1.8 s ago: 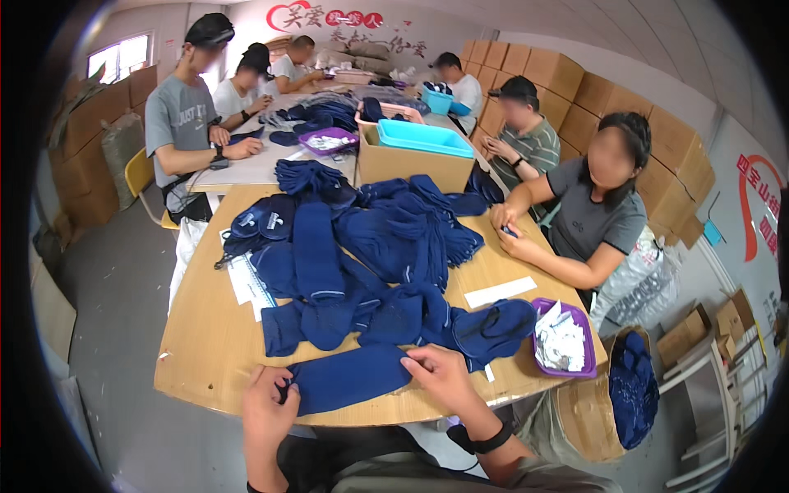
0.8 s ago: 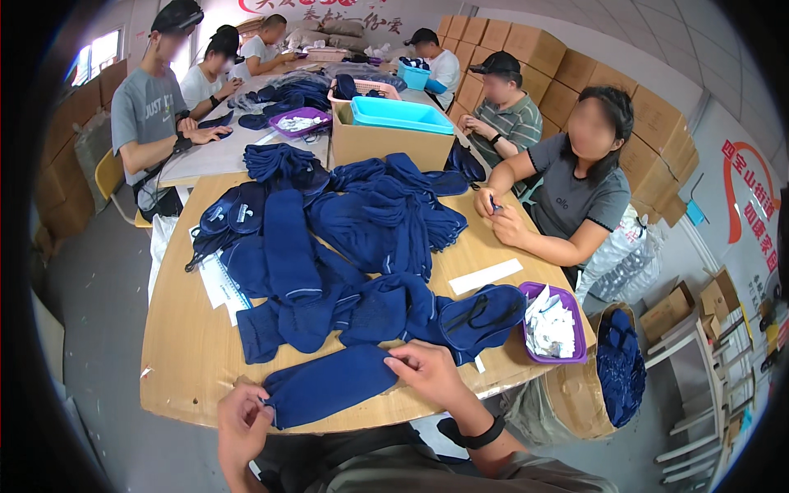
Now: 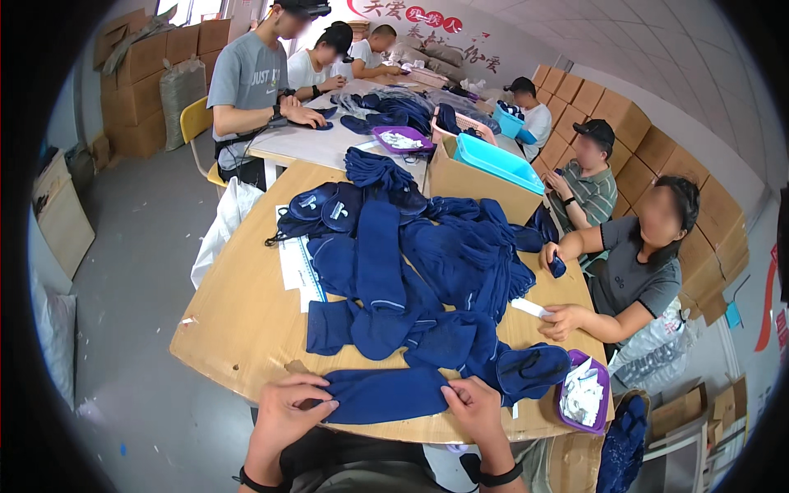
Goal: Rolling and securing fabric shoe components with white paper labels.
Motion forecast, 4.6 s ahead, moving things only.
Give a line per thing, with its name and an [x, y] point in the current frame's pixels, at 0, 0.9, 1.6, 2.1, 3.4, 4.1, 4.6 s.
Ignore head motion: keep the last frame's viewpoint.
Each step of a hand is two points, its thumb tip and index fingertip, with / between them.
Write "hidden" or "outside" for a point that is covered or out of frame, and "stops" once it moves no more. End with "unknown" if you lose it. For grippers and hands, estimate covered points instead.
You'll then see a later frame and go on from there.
left hand: [333, 405]/[327, 396] [318, 387]/[309, 370] [314, 389]/[310, 377] [208, 421]/[149, 337] [340, 391]/[348, 381] [353, 396]/[359, 385] [359, 396]/[364, 390]
right hand: [444, 391]/[451, 385] [442, 390]/[448, 385] [441, 386]/[446, 382] [442, 388]/[447, 384] [435, 385]/[433, 385] [426, 394]/[416, 388] [451, 394]/[435, 387]

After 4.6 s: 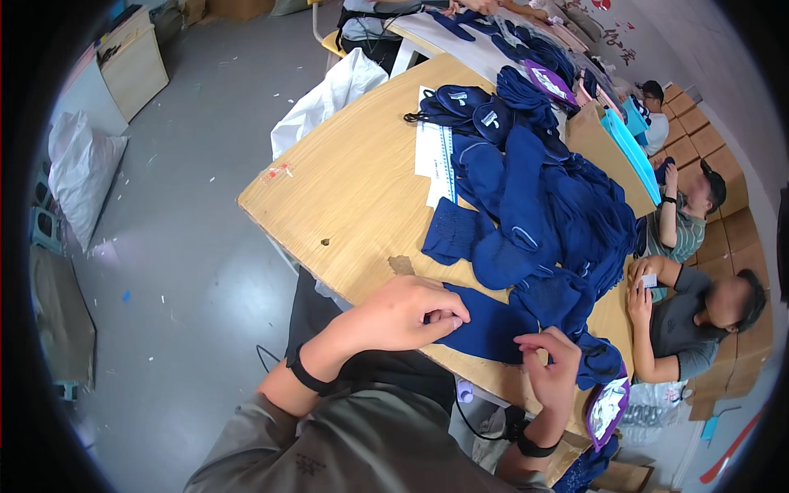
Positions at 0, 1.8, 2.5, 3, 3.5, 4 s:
navy eye mask with black straps: [492, 118] hidden hidden [479, 235] [472, 227] [521, 306]
left hand: [454, 322]/[461, 317] [463, 259]/[476, 258] [463, 265]/[471, 266] [481, 252]/[503, 191] [413, 216]/[440, 195] [494, 300]/[512, 285]
right hand: [532, 353]/[522, 340] [470, 117]/[472, 96] [552, 84]/[559, 70] [509, 242]/[500, 214] [520, 263]/[516, 251] [484, 327]/[474, 333]

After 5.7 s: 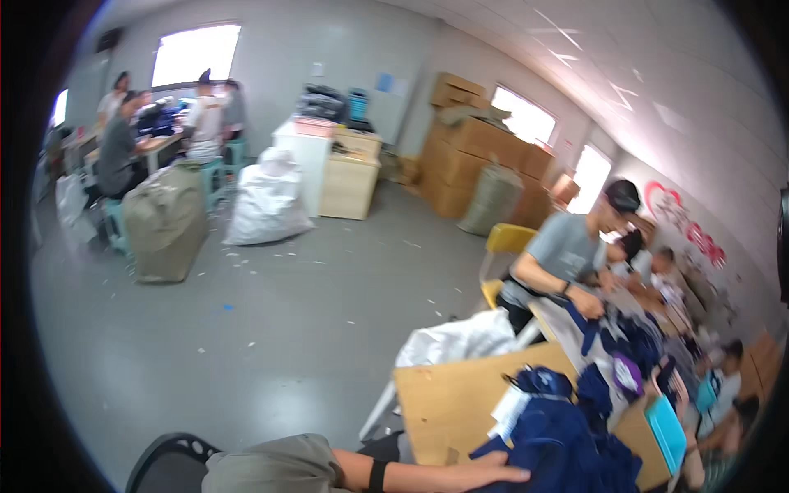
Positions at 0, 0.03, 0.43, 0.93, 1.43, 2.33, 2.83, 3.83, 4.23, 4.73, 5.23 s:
navy eye mask with black straps: hidden hidden [484, 423] [480, 465] [468, 487] [480, 445] hidden hidden hidden outside outside
left hand: [526, 473]/[527, 475] [519, 480]/[519, 477] [487, 473]/[480, 469] outside/[470, 486] outside/[489, 492] [483, 453]/[485, 443] [470, 488]/[471, 481] [200, 346]/[77, 252] [331, 363]/[284, 283] [461, 440]/[485, 399] outside/[466, 487]
right hand: outside outside outside/[483, 486] outside outside outside [494, 490]/[502, 472] [502, 454]/[503, 447] [534, 470]/[532, 471] outside outside

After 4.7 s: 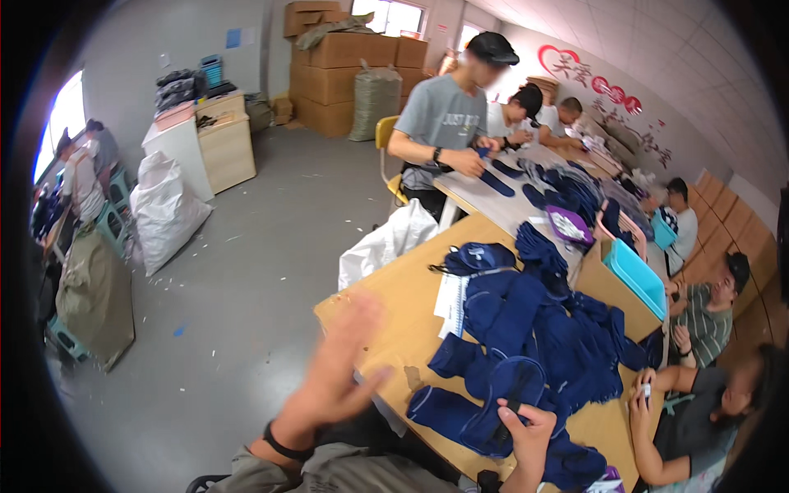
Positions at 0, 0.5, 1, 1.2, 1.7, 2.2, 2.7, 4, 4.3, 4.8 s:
navy blue sock: [454, 417] [454, 417] [454, 417] [453, 420] [447, 433] [454, 428] [444, 439] [420, 438] [440, 432] [441, 428]
navy eye mask with black straps: [510, 404] [504, 412] [499, 417] [503, 420] [510, 425] [555, 437] [538, 424] [504, 433] [504, 445] [500, 456]
left hand: [385, 370]/[383, 315] [427, 426]/[437, 407] [404, 432]/[429, 413] [392, 425]/[426, 417] [380, 434]/[415, 435] [395, 432]/[410, 431] [373, 425]/[403, 440] [448, 429]/[452, 415] [451, 423]/[457, 408] [454, 416]/[442, 411]
right hand: [501, 411]/[503, 403] [503, 415]/[505, 406] [496, 421]/[497, 425] [500, 422]/[502, 431] [506, 429]/[507, 425] [555, 437]/[556, 432] [532, 430]/[528, 433] [501, 438]/[498, 436] [500, 449]/[498, 445] [498, 459]/[494, 464]

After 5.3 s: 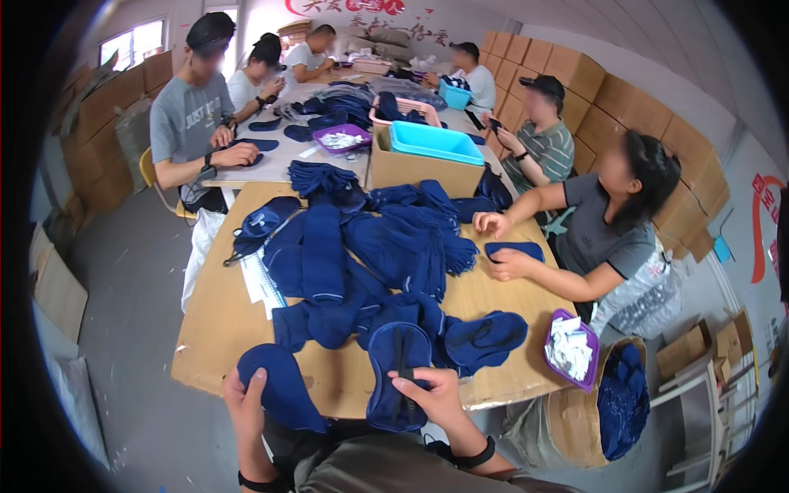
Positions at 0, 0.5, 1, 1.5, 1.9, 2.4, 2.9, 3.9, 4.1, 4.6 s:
navy blue sock: [281, 388] [254, 379] [240, 371] [248, 359] stops
navy eye mask with black straps: [399, 376] [392, 368] [380, 372] [377, 368] [371, 373] [366, 372] [363, 369] [392, 338] [408, 330] [405, 320]
left hand: [261, 371]/[262, 357] [232, 350]/[237, 347] [227, 330]/[232, 326] [232, 310]/[238, 309] [238, 314]/[236, 301] [236, 310]/[232, 301] [221, 304]/[209, 293] [263, 418]/[263, 396] stops
right hand: [395, 382]/[392, 376] [391, 376]/[387, 369] [378, 377]/[377, 377] [377, 373]/[375, 364] [371, 378]/[369, 369] [366, 378]/[363, 370] [362, 376]/[361, 369] [390, 345]/[388, 339] [408, 335]/[406, 329] [408, 315]/[405, 324]

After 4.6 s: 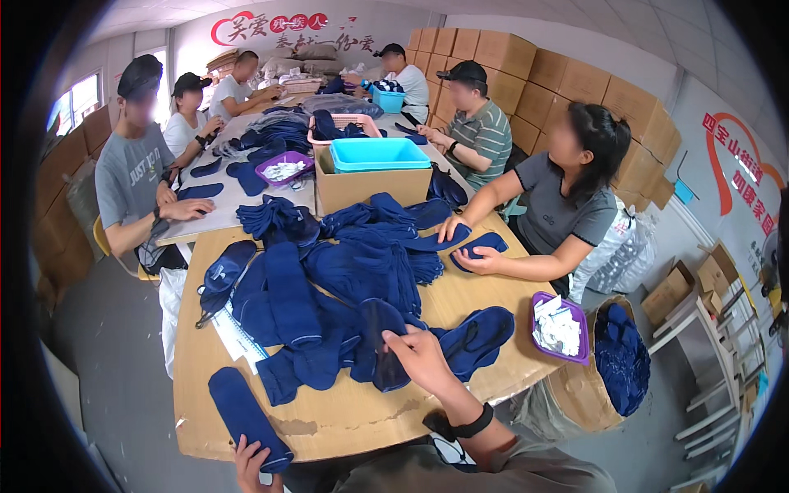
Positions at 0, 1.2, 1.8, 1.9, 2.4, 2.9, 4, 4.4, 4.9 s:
right hand: [387, 339]/[385, 347] [297, 399]/[310, 401] [298, 392]/[315, 395] [310, 388]/[313, 387] [294, 430]/[255, 390] [285, 453]/[240, 422] [332, 455]/[313, 464] [341, 461]/[322, 469] [351, 471]/[342, 473]

